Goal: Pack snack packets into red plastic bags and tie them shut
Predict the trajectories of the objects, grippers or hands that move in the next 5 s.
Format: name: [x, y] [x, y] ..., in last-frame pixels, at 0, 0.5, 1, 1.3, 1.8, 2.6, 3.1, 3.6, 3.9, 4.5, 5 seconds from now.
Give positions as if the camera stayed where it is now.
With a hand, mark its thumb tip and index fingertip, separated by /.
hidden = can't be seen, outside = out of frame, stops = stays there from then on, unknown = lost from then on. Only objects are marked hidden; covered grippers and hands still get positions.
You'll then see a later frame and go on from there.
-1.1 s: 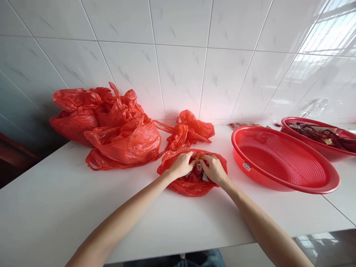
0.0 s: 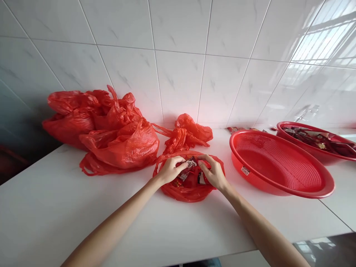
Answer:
dark red snack packet with white logo: [191, 164] [189, 165] [190, 165] [191, 166] [192, 167] [191, 163] [193, 177] stops
red snack packet with gold print: hidden hidden hidden hidden hidden hidden [190, 162] [192, 162] [191, 157] [195, 161] [197, 162]
left hand: [189, 163]/[189, 168] [187, 164]/[187, 169] [194, 167]/[196, 166] [196, 168]/[197, 167] [196, 171]/[197, 169] [190, 165]/[188, 169] [184, 166]/[187, 156] [187, 164]/[191, 161] [183, 157]/[187, 155] [192, 157]/[193, 160] [191, 155]/[191, 162]
right hand: [200, 162]/[196, 160] [199, 162]/[196, 162] [198, 161]/[198, 168] [198, 162]/[199, 169] [197, 162]/[199, 169] [201, 158]/[200, 160] [203, 189]/[196, 162] [198, 177]/[195, 158] [194, 168]/[196, 154] [198, 160]/[198, 158] [203, 156]/[203, 159]

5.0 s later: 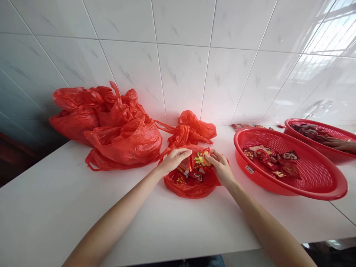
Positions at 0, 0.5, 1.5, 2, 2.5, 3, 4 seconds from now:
red plastic bag with snack packets: [191, 180] [192, 181] [194, 166] [193, 168] [194, 171] [194, 172] [191, 160]
left hand: [194, 152]/[194, 159] [175, 189]/[181, 180] [176, 172]/[182, 162] [176, 185]/[187, 150] [176, 189]/[186, 148] [177, 188]/[168, 185] [173, 177]/[180, 143]
right hand: [206, 154]/[206, 156] [203, 156]/[206, 158] [203, 157]/[202, 161] [202, 171]/[202, 158] [200, 183]/[200, 157] [202, 176]/[203, 176] [205, 166]/[203, 160]

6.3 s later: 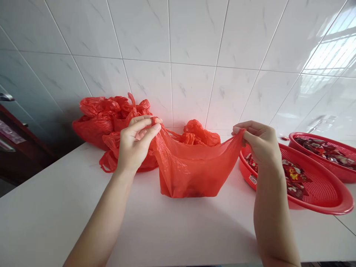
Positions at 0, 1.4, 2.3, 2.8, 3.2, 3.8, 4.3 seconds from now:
red plastic bag with snack packets: [192, 171] [190, 162] [187, 167] [190, 159] [189, 165] [190, 181] [188, 180]
left hand: [162, 125]/[161, 121] [175, 134]/[173, 124] [168, 128]/[163, 121] [174, 152]/[179, 137] [180, 132]/[175, 142] [192, 139]/[190, 147] [196, 143]/[185, 157]
right hand: [233, 130]/[233, 130] [216, 128]/[209, 137] [207, 152]/[194, 147] [210, 130]/[202, 137] [204, 130]/[198, 143] [188, 152]/[194, 161] [198, 151]/[193, 150]

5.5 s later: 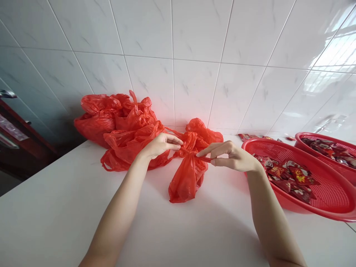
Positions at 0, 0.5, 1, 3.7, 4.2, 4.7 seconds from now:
red plastic bag with snack packets: [187, 177] [190, 173] [193, 193] [75, 155] stops
left hand: [184, 149]/[184, 145] [183, 141]/[181, 138] [212, 164]/[214, 135] unknown
right hand: [211, 162]/[214, 171] [217, 158]/[217, 159] [200, 148]/[205, 155] unknown

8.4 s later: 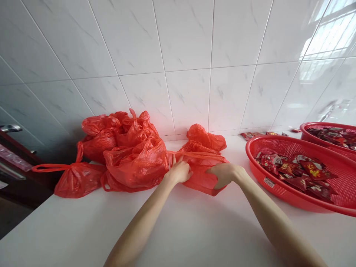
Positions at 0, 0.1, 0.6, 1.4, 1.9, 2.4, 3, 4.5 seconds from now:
left hand: [193, 174]/[186, 177] [191, 172]/[183, 175] [186, 185]/[182, 182] [188, 182]/[184, 183] [195, 185]/[193, 183] [201, 183]/[201, 178] [202, 183]/[203, 179] [197, 182]/[197, 174]
right hand: [217, 197]/[211, 182] [214, 192]/[216, 183] [224, 183]/[209, 174] [227, 176]/[212, 171] [234, 146]/[229, 131] [259, 167]/[256, 152] [264, 167]/[253, 161] [264, 166]/[262, 166]

